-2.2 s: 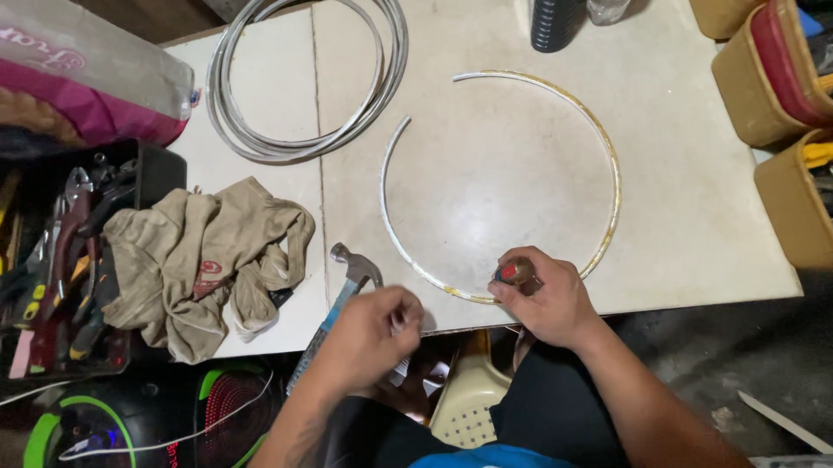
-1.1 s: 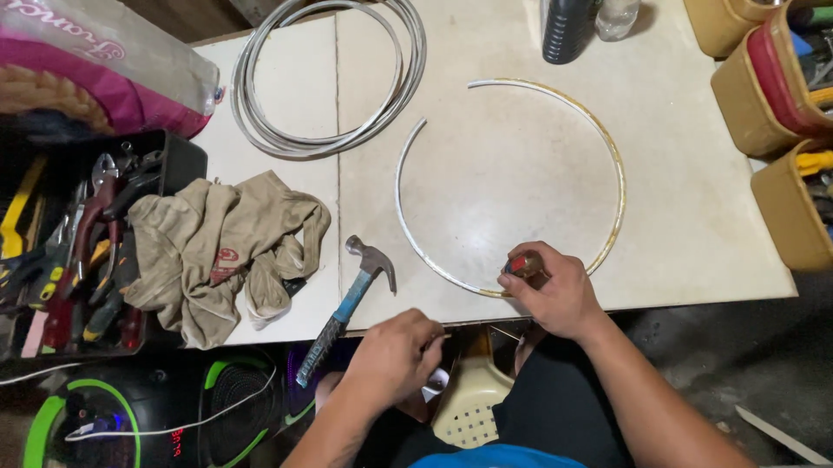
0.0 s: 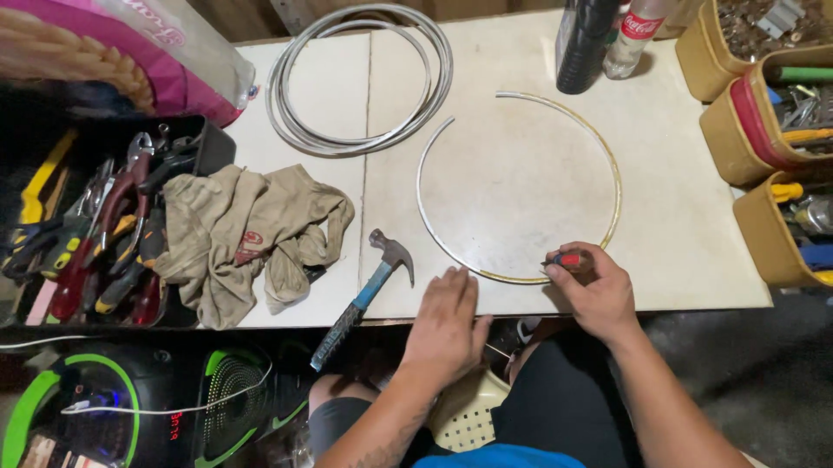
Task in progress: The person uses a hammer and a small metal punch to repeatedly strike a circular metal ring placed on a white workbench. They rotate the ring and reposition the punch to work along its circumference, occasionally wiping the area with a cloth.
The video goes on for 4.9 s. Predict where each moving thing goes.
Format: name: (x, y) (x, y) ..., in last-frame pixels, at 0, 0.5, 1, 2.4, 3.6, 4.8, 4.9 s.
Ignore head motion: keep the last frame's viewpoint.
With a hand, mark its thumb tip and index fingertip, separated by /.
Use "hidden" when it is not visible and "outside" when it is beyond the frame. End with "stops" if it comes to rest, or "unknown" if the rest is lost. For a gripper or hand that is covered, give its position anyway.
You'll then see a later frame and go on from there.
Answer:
stubby red-handled screwdriver (punch): (568, 260) (579, 289) (504, 326) (530, 181) stops
beige cloth rag: (252, 239) (252, 239) (252, 239) (263, 233) (312, 286) (334, 259) (336, 261)
left hand: (494, 317)/(477, 279) (443, 370)/(440, 361) (498, 437)/(508, 415) (203, 268)/(208, 234) (287, 267)/(294, 263) (305, 263)/(309, 247) (296, 264)/(303, 250)
right hand: (545, 267)/(558, 250) (558, 302)/(567, 294) (483, 346)/(493, 332) (485, 221)/(404, 222) (314, 241)/(285, 279) (319, 239)/(286, 247) (319, 239)/(286, 255)

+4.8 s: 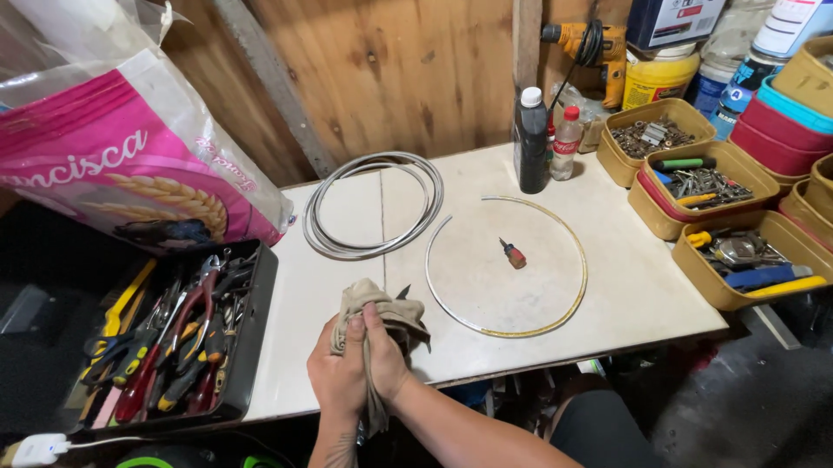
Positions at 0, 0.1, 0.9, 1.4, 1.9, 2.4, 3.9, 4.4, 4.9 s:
stubby red-handled screwdriver (punch): (514, 255) (514, 255) (514, 255) (514, 255) (516, 251) (509, 252) (518, 309) (543, 309) (548, 300)
blue-handled claw hammer: (404, 341) (404, 341) (404, 341) (404, 341) (404, 341) (404, 348) (398, 355) (392, 367) (392, 367)
beige cloth rag: (372, 325) (373, 327) (374, 352) (311, 314) (314, 323) (305, 337) stops
left hand: (357, 320)/(355, 314) (349, 321)/(349, 317) (364, 329)/(363, 326) (285, 298)/(269, 293) (318, 325)/(278, 291) (397, 391)/(384, 371) (395, 380)/(389, 365) (462, 384)/(455, 361) (488, 406)/(490, 391)
right hand: (363, 305)/(336, 317) (362, 306)/(335, 325) (378, 280)/(351, 285) (365, 376)/(360, 340) (512, 263)/(511, 259) (506, 259)/(515, 264) (514, 322)/(517, 303) (533, 319)/(533, 299) (539, 308)/(541, 290)

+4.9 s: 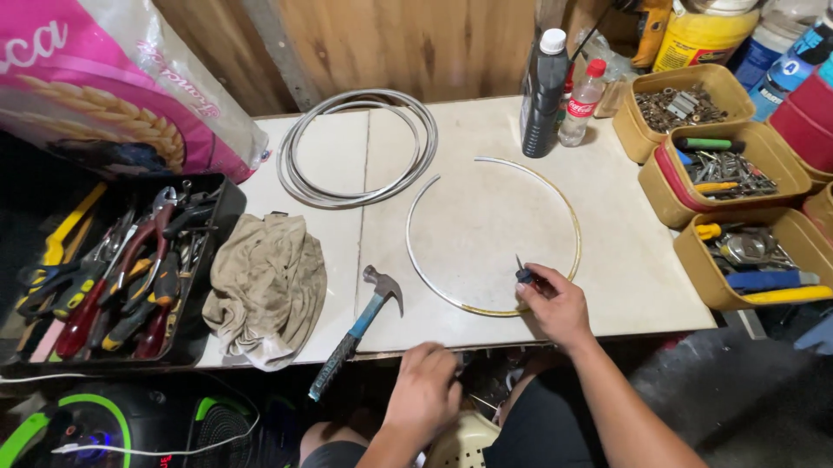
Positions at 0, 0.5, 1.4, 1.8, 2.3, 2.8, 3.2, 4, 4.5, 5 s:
stubby red-handled screwdriver (punch): (531, 279) (527, 300) (525, 282) (503, 291) (503, 290) (503, 290) (508, 287) (500, 288) (508, 275) (527, 297)
left hand: (450, 383)/(455, 369) (437, 367)/(433, 358) (460, 294)/(448, 274) (459, 296)/(448, 276) (458, 296)/(450, 279) (458, 297)/(449, 280) (452, 303)/(451, 278) (456, 300)/(459, 290) stops
right hand: (520, 287)/(526, 268) (516, 306)/(524, 284) (520, 282)/(535, 263) (505, 290)/(509, 280) (507, 291)/(509, 279) (507, 291)/(510, 280) (511, 288)/(522, 271) (495, 300)/(507, 269) (513, 290)/(517, 258) (511, 313)/(520, 292)

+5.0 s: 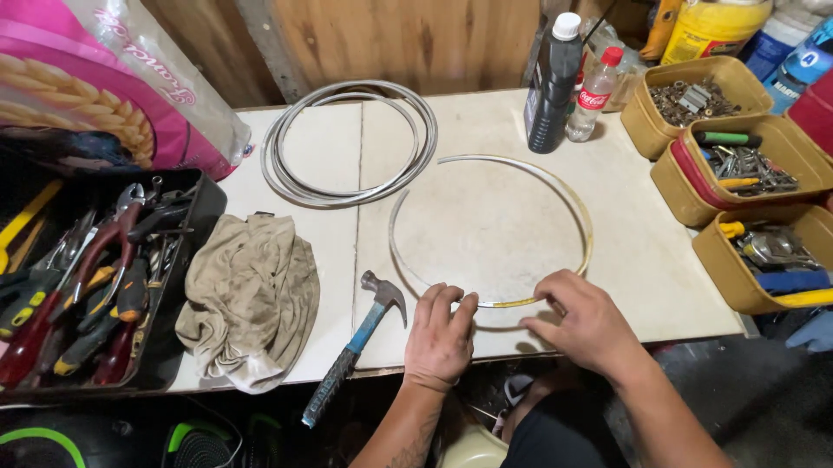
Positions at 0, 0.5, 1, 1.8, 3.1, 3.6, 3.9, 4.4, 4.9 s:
open metal ring: (590, 237) (586, 246) (552, 240) (548, 243) (589, 241) stops
stubby red-handled screwdriver (punch): (556, 306) (537, 312) (612, 263) (608, 265) (527, 287) (518, 287) (512, 284) stops
left hand: (468, 310)/(474, 296) (459, 307)/(454, 285) (455, 302)/(436, 275) (456, 300)/(443, 278) (457, 309)/(462, 292) (460, 310)/(459, 309) (462, 310)/(460, 309) (460, 310)/(459, 309) (452, 310)/(457, 295)
right hand: (525, 321)/(536, 298) (526, 322)/(523, 304) (572, 251)/(581, 240) (567, 252)/(577, 248) (514, 305)/(527, 270) (514, 300)/(524, 267) (506, 298)/(514, 264) (498, 297)/(507, 276) (504, 299)/(512, 282)

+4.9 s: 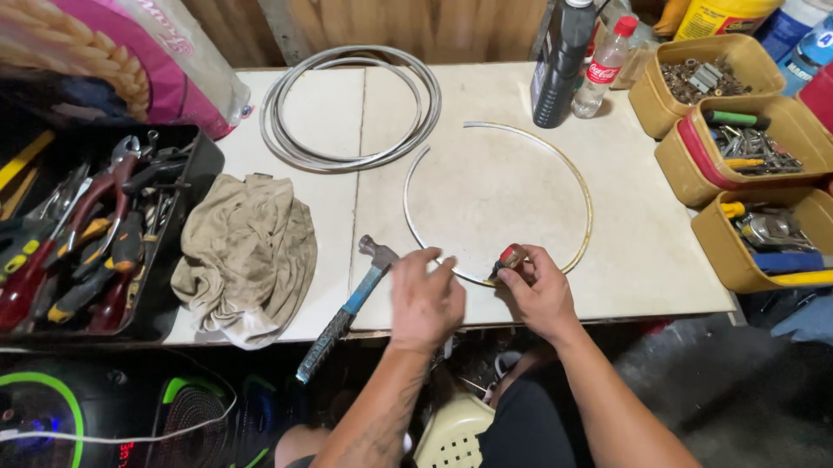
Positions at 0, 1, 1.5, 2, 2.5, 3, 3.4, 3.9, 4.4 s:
blue-handled claw hammer: (350, 307) (437, 282) (484, 278) (508, 271) (496, 282) (482, 272) (479, 276) (483, 281) (499, 280)
left hand: (450, 277)/(456, 262) (438, 303)/(439, 268) (473, 306)/(479, 269) (488, 307)/(493, 267) (474, 319)/(485, 275) (463, 310)/(472, 263) (465, 310)/(468, 268) (467, 316)/(474, 276) (477, 318)/(487, 278)

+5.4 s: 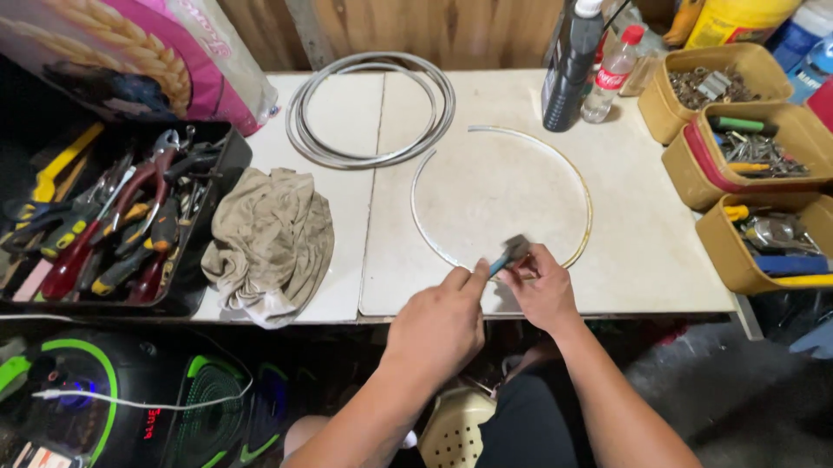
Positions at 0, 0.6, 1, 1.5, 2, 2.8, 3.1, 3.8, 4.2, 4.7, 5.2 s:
blue-handled claw hammer: (495, 268) (501, 255) (497, 264) (465, 262) (481, 263) (496, 256) (491, 252) (487, 255) (491, 246) (449, 264) (452, 275)
left hand: (470, 305)/(483, 264) (480, 300)/(489, 247) (483, 306)/(488, 255) (454, 298)/(455, 257) (466, 295)/(473, 260) (473, 297)/(486, 252) (470, 291)/(478, 245) (467, 296)/(477, 248) (468, 289)/(480, 239) (438, 299)/(441, 260) (439, 303)/(443, 270)

